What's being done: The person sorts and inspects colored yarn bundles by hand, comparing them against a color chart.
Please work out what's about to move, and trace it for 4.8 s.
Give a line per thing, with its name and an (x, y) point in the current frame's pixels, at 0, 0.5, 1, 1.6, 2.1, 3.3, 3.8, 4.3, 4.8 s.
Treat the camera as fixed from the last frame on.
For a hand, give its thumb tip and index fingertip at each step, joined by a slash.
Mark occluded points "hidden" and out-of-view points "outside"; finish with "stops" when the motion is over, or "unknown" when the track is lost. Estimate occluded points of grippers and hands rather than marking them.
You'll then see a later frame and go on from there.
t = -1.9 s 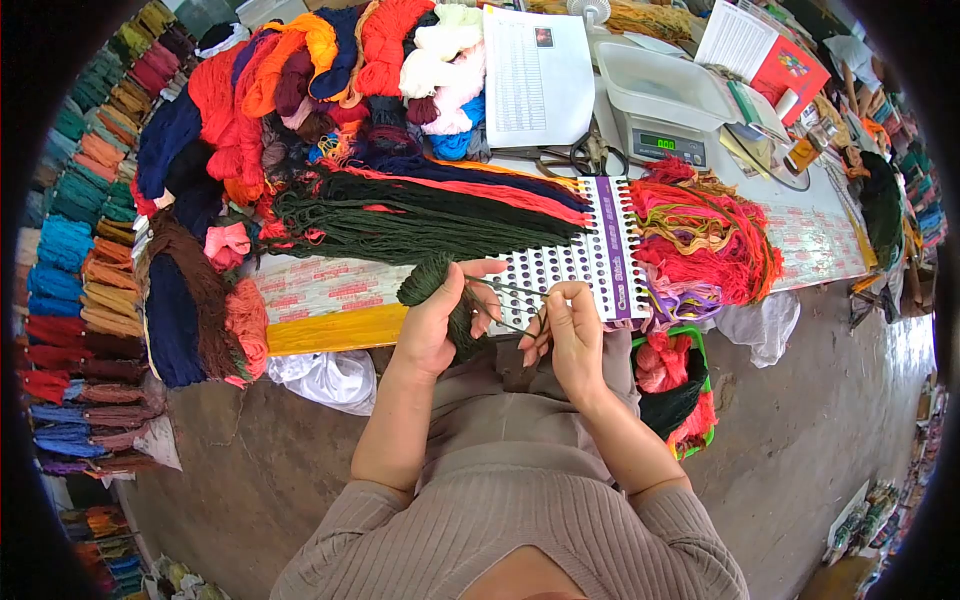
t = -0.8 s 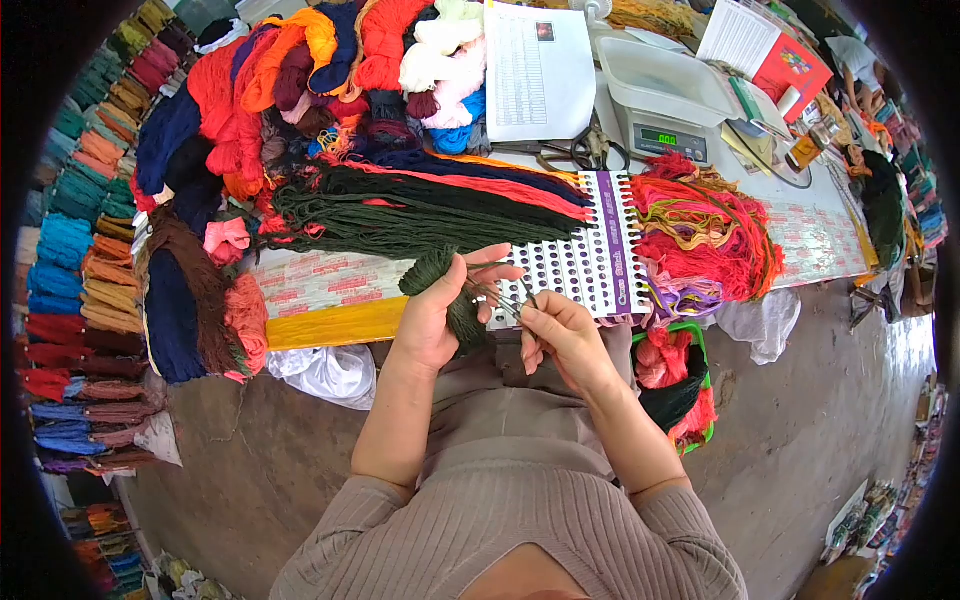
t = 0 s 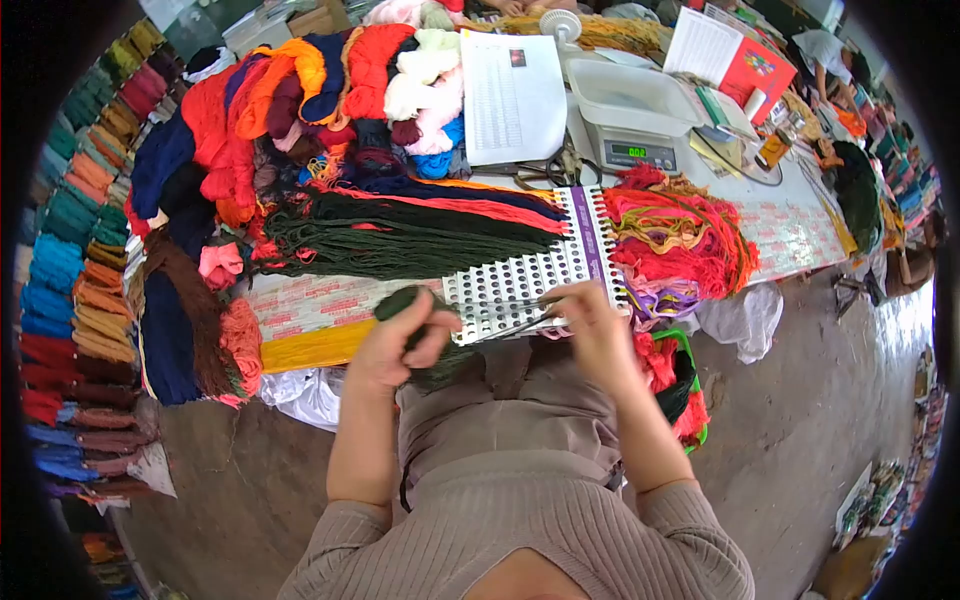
dark green yarn bundle: (411, 318) (288, 364) (504, 300) (503, 312) (487, 307) (365, 287) (387, 356) (376, 397) (367, 399)
thin bunch of dark green strands: (510, 322) (772, 331) (561, 236) (570, 237) (551, 239) (461, 227) hidden hidden hidden
left hand: (413, 289)/(447, 319) (175, 324)/(186, 295) (519, 221)/(545, 234) (570, 245)/(574, 249) (541, 232)/(543, 239) (338, 194)/(346, 192) (452, 343)/(445, 292) (215, 380)/(305, 418) (284, 470)/(343, 459)
right hand: (569, 306)/(561, 307) (868, 319)/(862, 316) (590, 244)/(588, 243) (587, 244)/(587, 246) (576, 251)/(587, 241) (570, 259)/(579, 245) (492, 293)/(476, 299) (418, 427)/(442, 439) (483, 439)/(483, 422)

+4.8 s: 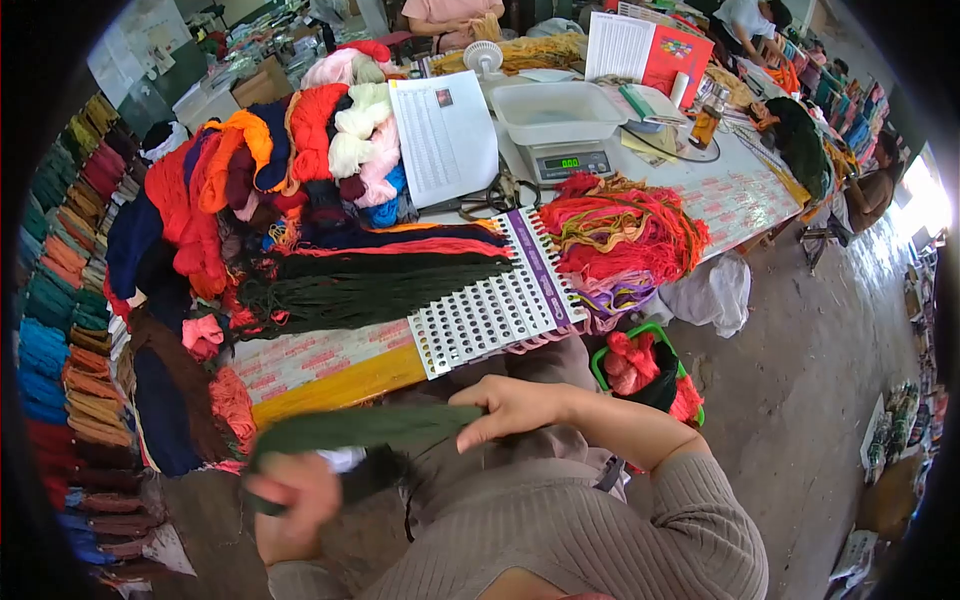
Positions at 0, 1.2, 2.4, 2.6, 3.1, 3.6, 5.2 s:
dark green yarn bundle: (348, 429) (568, 402) (714, 343) (648, 391) stops
large brown yarn bundle: (180, 378) (180, 378) (180, 378) (180, 378) (180, 378) (139, 344) (664, 365)
left hand: (281, 497)/(332, 481) (492, 447)/(497, 424) (343, 292)/(350, 280) (333, 347)/(341, 338) (232, 381)/(233, 377) (163, 333)/(151, 349) (536, 446)/(561, 408)
right hand: (458, 449)/(458, 435) (621, 417)/(565, 317) (704, 355)/(720, 335) (632, 372)/(632, 355) (538, 400)/(526, 384) (509, 431)/(500, 419) (767, 255)/(739, 221)

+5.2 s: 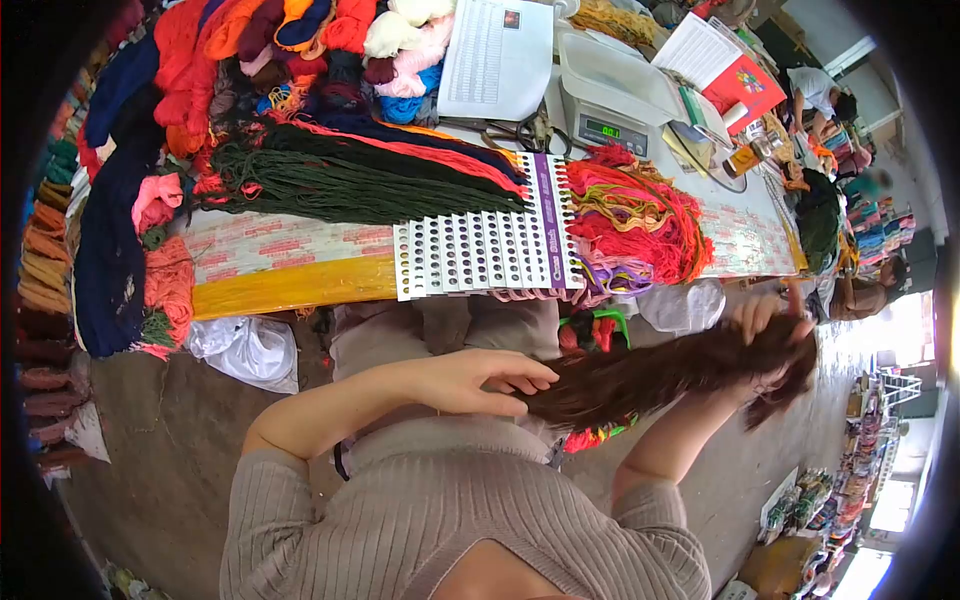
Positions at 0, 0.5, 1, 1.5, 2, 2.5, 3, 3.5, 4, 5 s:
large brown yarn bundle: (675, 372) (627, 202) (652, 200) (752, 275) (747, 376) (509, 319) (406, 242) (421, 268) (422, 262) (367, 337)
left hand: (518, 414)/(550, 379) (417, 345)/(431, 339) (443, 342)/(457, 340) (609, 275)/(623, 256) (624, 171)/(624, 156) (466, 310)/(456, 254) (372, 285)/(342, 214) (396, 270)/(400, 229) (375, 249)/(376, 220) (149, 286)/(170, 300)
right hand: (793, 310)/(781, 268) (642, 236)/(658, 206) (678, 185)/(679, 185) (800, 290)/(800, 277) (789, 349)/(787, 341) (494, 304)/(464, 291) (437, 293)/(415, 283) (458, 270)/(444, 251) (491, 262)/(469, 259) (551, 344)/(515, 367)

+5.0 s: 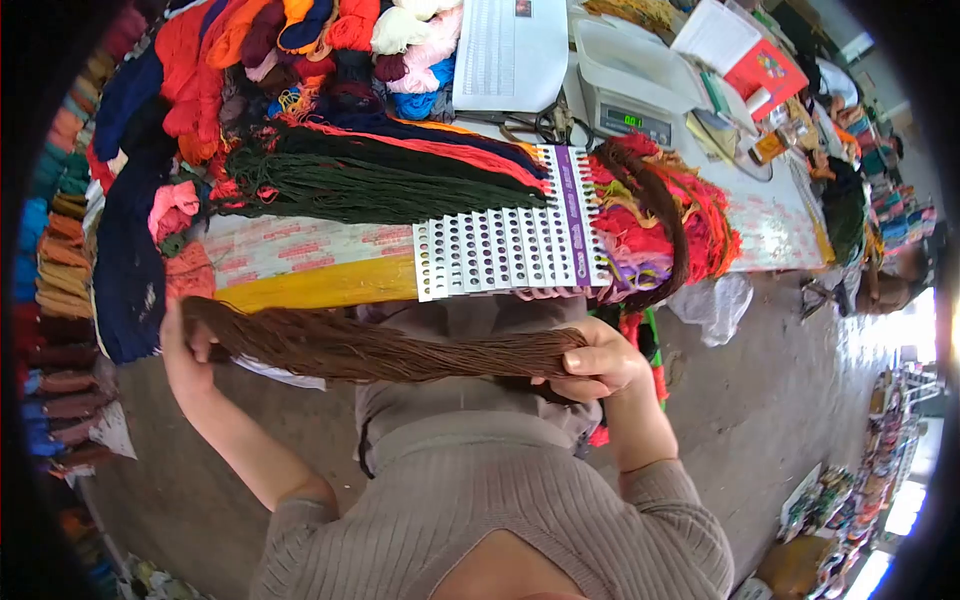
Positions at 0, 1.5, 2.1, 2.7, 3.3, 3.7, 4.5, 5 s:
large brown yarn bundle: (382, 351) (371, 329) (189, 378) (374, 324) (384, 307) (366, 301) stops
left hand: (167, 300)/(189, 311) (425, 312)/(453, 288) (78, 333)/(83, 294) (411, 295)/(449, 290) (384, 268)/(435, 261) (368, 266)/(413, 259) (362, 265)/(407, 260) (369, 270)/(425, 291)
right hand: (571, 356)/(534, 377) (448, 322)/(439, 322) (466, 289)/(455, 289) (424, 327)/(422, 322) (458, 300)/(450, 308) (468, 290)/(461, 307) (476, 287)/(466, 305) (482, 296)/(469, 319)

